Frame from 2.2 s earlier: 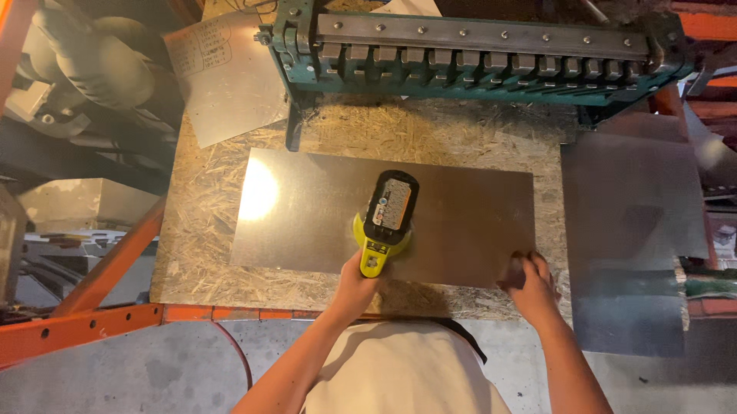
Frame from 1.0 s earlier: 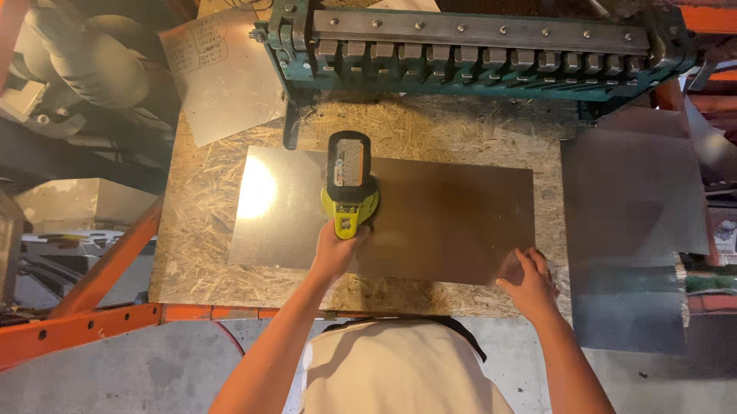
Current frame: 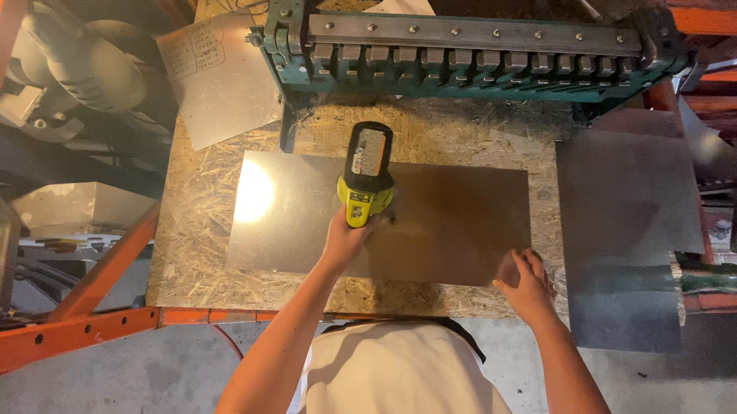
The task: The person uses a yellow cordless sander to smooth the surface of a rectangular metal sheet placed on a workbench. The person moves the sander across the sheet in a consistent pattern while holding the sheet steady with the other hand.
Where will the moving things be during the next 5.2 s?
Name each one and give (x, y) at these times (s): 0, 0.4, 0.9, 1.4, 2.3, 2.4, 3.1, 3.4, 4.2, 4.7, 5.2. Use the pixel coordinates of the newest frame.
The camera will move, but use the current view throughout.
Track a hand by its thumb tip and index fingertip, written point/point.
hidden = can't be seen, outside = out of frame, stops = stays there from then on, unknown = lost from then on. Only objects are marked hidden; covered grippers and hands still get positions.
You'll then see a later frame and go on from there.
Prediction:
yellow cordless sander: (366, 177) (342, 187) (350, 216) (354, 234) (287, 239) (282, 238) (254, 227) (255, 209) (252, 170) (277, 173) (315, 172)
left hand: (378, 217)/(369, 209) (366, 230)/(355, 221) (359, 261)/(355, 252) (359, 281)/(355, 267) (306, 282)/(301, 271) (301, 280)/(297, 272) (278, 270)/(268, 264) (279, 252)/(270, 237) (280, 217)/(271, 199) (302, 220)/(293, 208) (337, 213)/(326, 201)

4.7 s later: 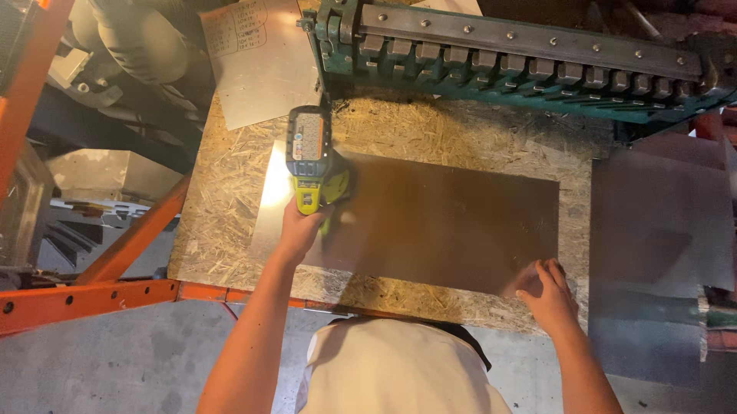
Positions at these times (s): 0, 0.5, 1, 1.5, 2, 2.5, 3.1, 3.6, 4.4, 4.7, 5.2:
yellow cordless sander: (311, 162) (351, 165) (362, 179) (355, 199) (355, 222) (378, 231) (382, 207) (361, 188) (317, 180) (293, 172) (269, 190)
left hand: (331, 211)/(323, 198) (368, 209)/(358, 195) (375, 222)/(366, 210) (368, 242)/(359, 234) (365, 269)/(360, 259) (387, 279)/(379, 270) (388, 255)/(386, 243) (377, 230)/(367, 226) (330, 217)/(320, 215) (306, 208)/(295, 205) (288, 223)/(275, 227)

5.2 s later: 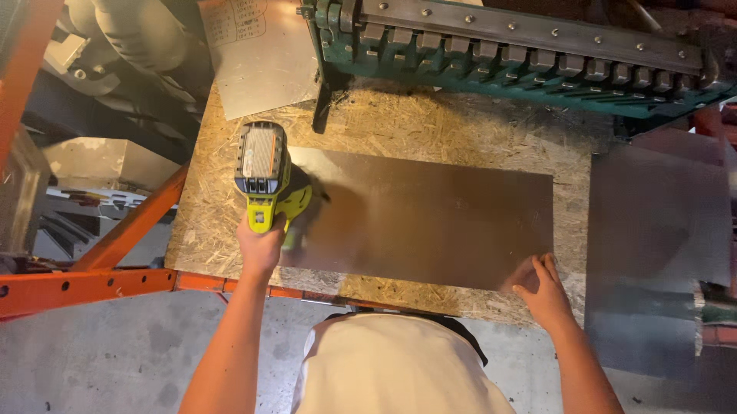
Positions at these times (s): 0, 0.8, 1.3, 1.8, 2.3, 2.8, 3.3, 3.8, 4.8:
yellow cordless sander: (267, 178) (292, 226) (325, 245) (362, 250) (391, 225) (379, 185) (329, 175) (321, 204) (403, 202)
left hand: (286, 212)/(274, 216) (309, 263)/(298, 262) (334, 291)/(326, 289) (367, 293)/(360, 292) (394, 268)/(386, 263) (380, 232)/(373, 223) (338, 219)/(329, 212) (332, 240)/(322, 241) (403, 241)/(395, 236)

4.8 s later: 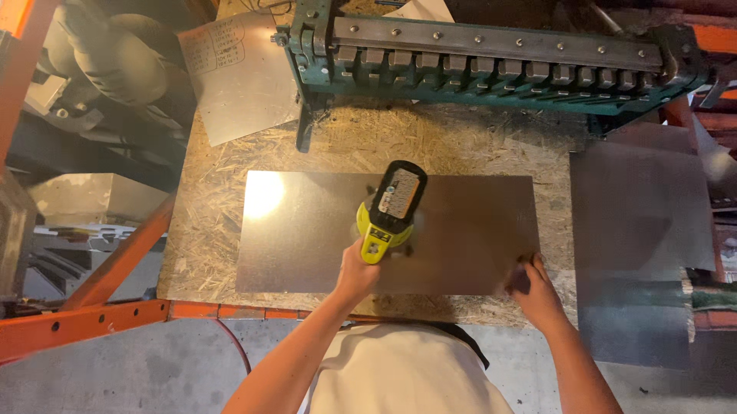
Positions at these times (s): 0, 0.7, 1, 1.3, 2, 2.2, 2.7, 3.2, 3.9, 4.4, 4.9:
yellow cordless sander: (389, 213) (428, 198) (446, 203) (459, 199) (409, 206) (398, 220) (409, 237) (440, 217) (447, 192) (411, 200) (411, 233)
left hand: (392, 251)/(383, 247) (426, 240)/(418, 226) (445, 245)/(435, 225) (452, 238)/(447, 224) (402, 251)/(405, 237) (386, 267)/(389, 259) (391, 286)/(396, 275) (433, 258)/(429, 247) (443, 234)/(438, 220) (410, 239)/(404, 231) (405, 277)/(402, 267)

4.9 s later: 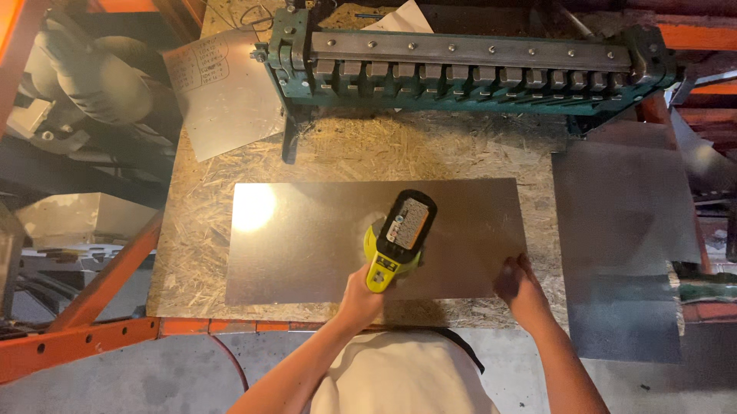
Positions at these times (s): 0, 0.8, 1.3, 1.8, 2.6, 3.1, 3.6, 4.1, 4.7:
yellow cordless sander: (397, 240) (432, 234) (444, 208) (472, 197) (503, 191) (492, 207) (476, 228) (479, 249) (435, 248)
left hand: (393, 284)/(391, 274) (422, 275)/(422, 266) (440, 251)/(432, 232) (461, 239)/(460, 223) (490, 232)/(485, 216) (477, 250)/(474, 232) (468, 271)/(462, 257) (470, 291)/(465, 278) (430, 290)/(426, 279)
right hand: (494, 285)/(506, 259) (489, 290)/(500, 266) (495, 289)/(509, 260) (495, 290)/(510, 258) (496, 289)/(507, 261) (497, 290)/(508, 262) (494, 292)/(519, 253) (487, 294)/(514, 256) (487, 293)/(503, 260)

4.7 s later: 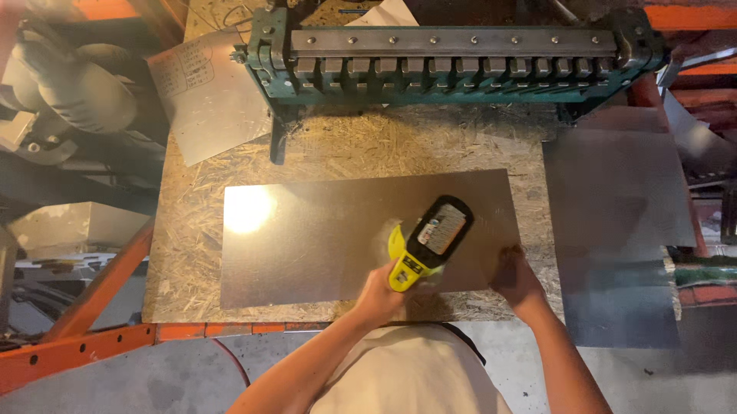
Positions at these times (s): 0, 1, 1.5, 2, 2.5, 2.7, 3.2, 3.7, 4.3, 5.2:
yellow cordless sander: (425, 243) (389, 181) (415, 189) (416, 215) (399, 239) (389, 246) (372, 246) (359, 218) (374, 194) (395, 237)
left hand: (422, 284)/(418, 274) (397, 221)/(389, 214) (416, 230)/(410, 220) (418, 254)/(411, 247) (404, 280)/(396, 273) (392, 290)/(385, 283) (379, 288)/(371, 283) (368, 254)/(361, 255) (387, 230)/(375, 224) (394, 277)/(387, 266)

